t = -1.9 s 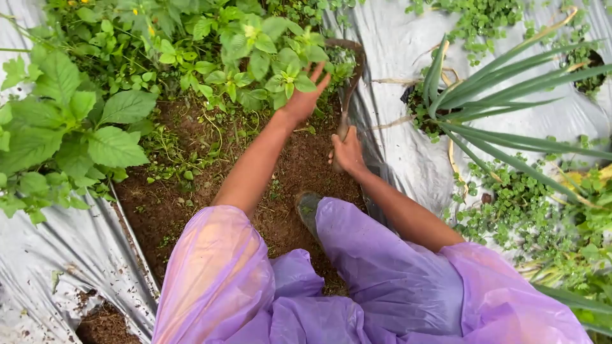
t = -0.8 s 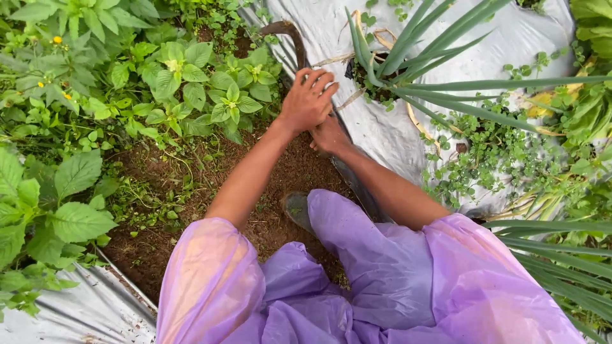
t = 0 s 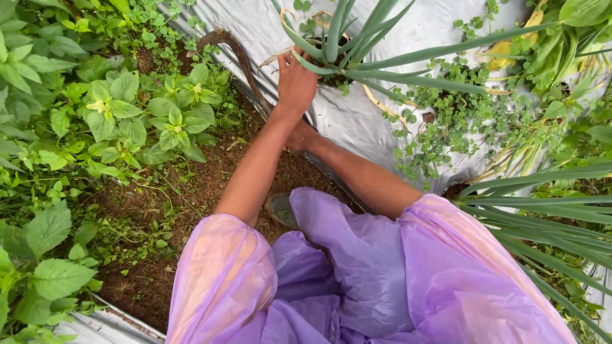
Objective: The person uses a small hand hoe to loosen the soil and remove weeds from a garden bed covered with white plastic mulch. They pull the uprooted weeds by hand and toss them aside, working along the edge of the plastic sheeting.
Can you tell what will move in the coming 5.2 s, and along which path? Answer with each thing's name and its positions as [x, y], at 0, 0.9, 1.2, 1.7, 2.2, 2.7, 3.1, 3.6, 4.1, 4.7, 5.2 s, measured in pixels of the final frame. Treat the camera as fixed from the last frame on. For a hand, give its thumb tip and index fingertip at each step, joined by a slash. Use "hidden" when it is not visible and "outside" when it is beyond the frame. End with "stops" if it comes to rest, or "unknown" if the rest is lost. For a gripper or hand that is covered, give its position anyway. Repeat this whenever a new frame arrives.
curved hand hoe with wooden handle: [254, 84] [249, 89] [248, 92] [239, 130] stops
small clump of clover weeds: [330, 79] [330, 79] [330, 79] [330, 79] [300, 61] [297, 58] [296, 61] [289, 63] [243, 100] [222, 94] [222, 94]
left hand: [312, 65]/[318, 58] [304, 82]/[304, 83] [300, 73]/[300, 79] [259, 109]/[259, 94] [227, 134]/[244, 110] [233, 140]/[242, 118] [229, 140]/[242, 120] [234, 142]/[241, 123] [233, 144]/[241, 128] [247, 147]/[249, 135] [239, 149]/[244, 130]
right hand: [273, 135]/[264, 99] [273, 126]/[274, 139] [271, 127]/[272, 141] [297, 96]/[294, 88] [302, 71]/[307, 58] [300, 58]/[308, 50] [307, 72]/[307, 56] [301, 77]/[299, 81] [252, 105]/[246, 109] [343, 96]/[328, 89] [344, 86]/[327, 71]

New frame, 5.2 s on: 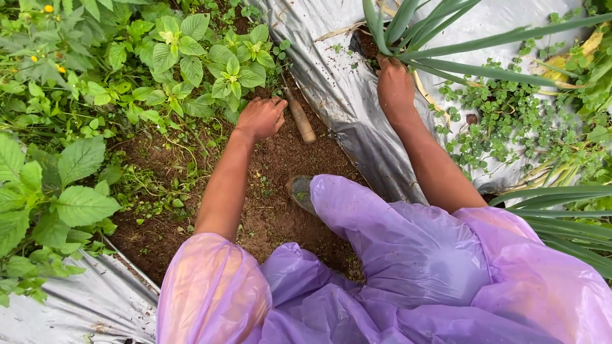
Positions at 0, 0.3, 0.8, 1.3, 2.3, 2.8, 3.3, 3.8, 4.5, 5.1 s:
curved hand hoe with wooden handle: [288, 93] [288, 93] [288, 93] [288, 93] [288, 93] [288, 93] [288, 93] [277, 90] [262, 94] [263, 112]
leafy weed with pale flower spikes: [211, 57] [211, 57] [211, 57] [211, 57] [211, 57] [211, 57] [211, 57] [211, 57] [206, 59] [187, 69]
left hand: [280, 117]/[287, 101] [276, 117]/[285, 103] [272, 117]/[282, 106] [264, 123]/[268, 122] [265, 124]/[270, 117] [266, 124]/[270, 117] [259, 131]/[257, 125] [262, 119]/[258, 116] [257, 111]/[263, 87] [222, 125]/[224, 101]
right hand: [394, 73]/[380, 56] [378, 66]/[381, 76] [369, 62]/[367, 57] [374, 80]/[379, 75] [398, 68]/[396, 67] [344, 83]/[340, 83] [308, 120]/[303, 116] [291, 131]/[301, 104] [274, 141]/[287, 119] [253, 142]/[274, 128]

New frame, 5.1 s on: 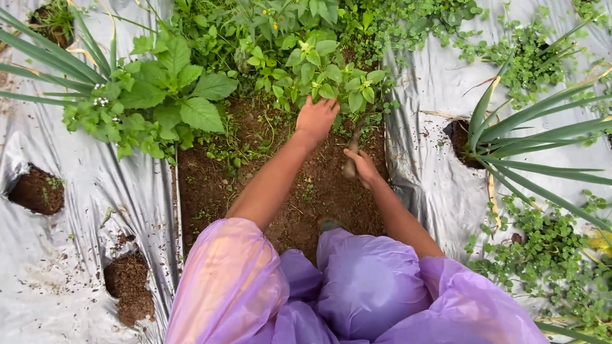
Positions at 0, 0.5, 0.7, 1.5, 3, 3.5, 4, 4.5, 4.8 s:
curved hand hoe with wooden handle: [358, 132] [361, 119] [362, 117] [339, 131] stops
leafy weed with pale flower spikes: [333, 72] [313, 72] [310, 71] [301, 78] stops
left hand: [323, 123]/[336, 108] [306, 122]/[315, 104] [301, 125]/[311, 107] [291, 126]/[303, 108] [297, 127]/[303, 109] stops
right hand: [337, 148]/[352, 151] [348, 147]/[360, 147] [349, 151]/[356, 149] [345, 155]/[346, 145] [351, 160]/[348, 163] [401, 122]/[408, 106] [405, 106]/[436, 84] [379, 139]/[369, 130] [338, 165]/[353, 144]

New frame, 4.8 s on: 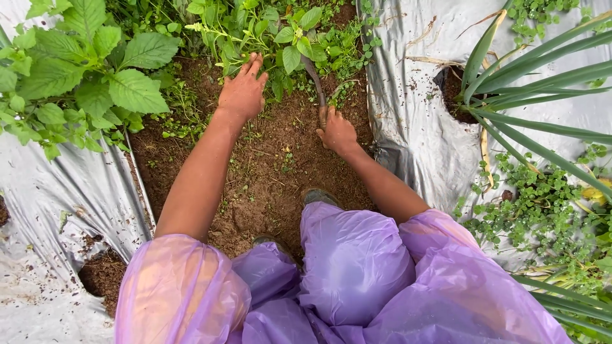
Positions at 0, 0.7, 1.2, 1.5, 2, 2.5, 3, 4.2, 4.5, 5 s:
curved hand hoe with wooden handle: [320, 93] [347, 86] [334, 103] [339, 103] [349, 105] [335, 110] [324, 116] [316, 114] [332, 106] [314, 114]
left hand: [261, 98]/[268, 72] [262, 101]/[267, 74] [262, 103]/[264, 79] [262, 102]/[264, 80] [261, 104]/[262, 82] [260, 108]/[262, 84] [259, 109]/[261, 88] stops
right hand: [317, 132]/[333, 106] [331, 114]/[340, 109] [313, 137]/[324, 132] [316, 136]/[323, 135] [323, 132]/[340, 130] [310, 135]/[324, 133] [294, 144]/[298, 143] [295, 139]/[297, 138] [312, 123]/[312, 122] [294, 138]/[297, 138]

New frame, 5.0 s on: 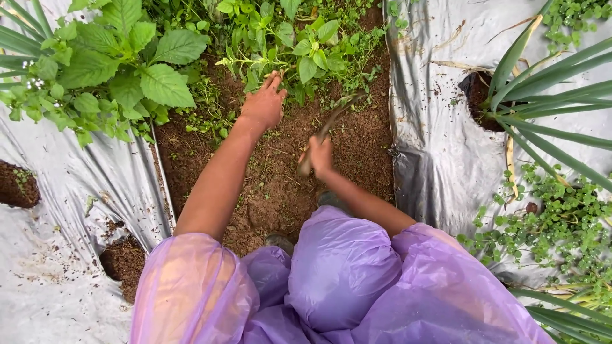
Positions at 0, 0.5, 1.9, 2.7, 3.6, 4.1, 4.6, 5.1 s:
curved hand hoe with wooden handle: [333, 117] [337, 121] [392, 92] [339, 104] [342, 100] [377, 86] [339, 97] [339, 95]
leafy weed with pale flower spikes: [283, 50] [284, 50] [281, 48] [304, 33] [288, 79] [290, 80] [291, 77] [289, 75]
left hand: [280, 113]/[283, 93] [280, 114]/[282, 93] [280, 111]/[283, 92] [329, 89]/[341, 73] [298, 101]/[295, 91] [297, 103]/[296, 89] [295, 104]/[295, 89] [295, 99]/[297, 84]
right hand: [311, 140]/[313, 140] [313, 148]/[313, 149] [350, 114]/[370, 112] [326, 138]/[324, 141] [333, 151]/[337, 146] [354, 129]/[359, 126] [329, 136]/[329, 138] [326, 138]/[325, 140]

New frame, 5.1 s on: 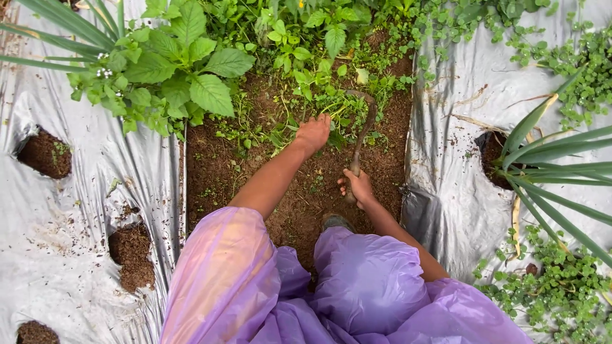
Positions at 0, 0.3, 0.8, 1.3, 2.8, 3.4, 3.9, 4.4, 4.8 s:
curved hand hoe with wooden handle: [363, 134] [364, 133] [364, 135] [365, 135] [363, 117] [353, 128] [413, 114] [376, 114] [342, 144]
leafy weed with pale flower spikes: [320, 107] [323, 105] [324, 105] [323, 107] [318, 108] [316, 107] [315, 107] [304, 112] [304, 112]
left hand: [321, 130]/[326, 116] [324, 129]/[329, 116] [324, 129]/[331, 116] [325, 129]/[330, 116] [316, 135]/[321, 123] [314, 133]/[320, 121] [315, 136]/[320, 120] [303, 137]/[309, 123] [298, 140]/[307, 126]
right hand: [345, 171]/[343, 173] [346, 170]/[345, 173] [347, 170]/[347, 173] [347, 171]/[346, 174] [346, 162]/[348, 163] [338, 168]/[338, 171] [368, 143]/[382, 139] [356, 153]/[356, 155] [332, 187]/[331, 186]

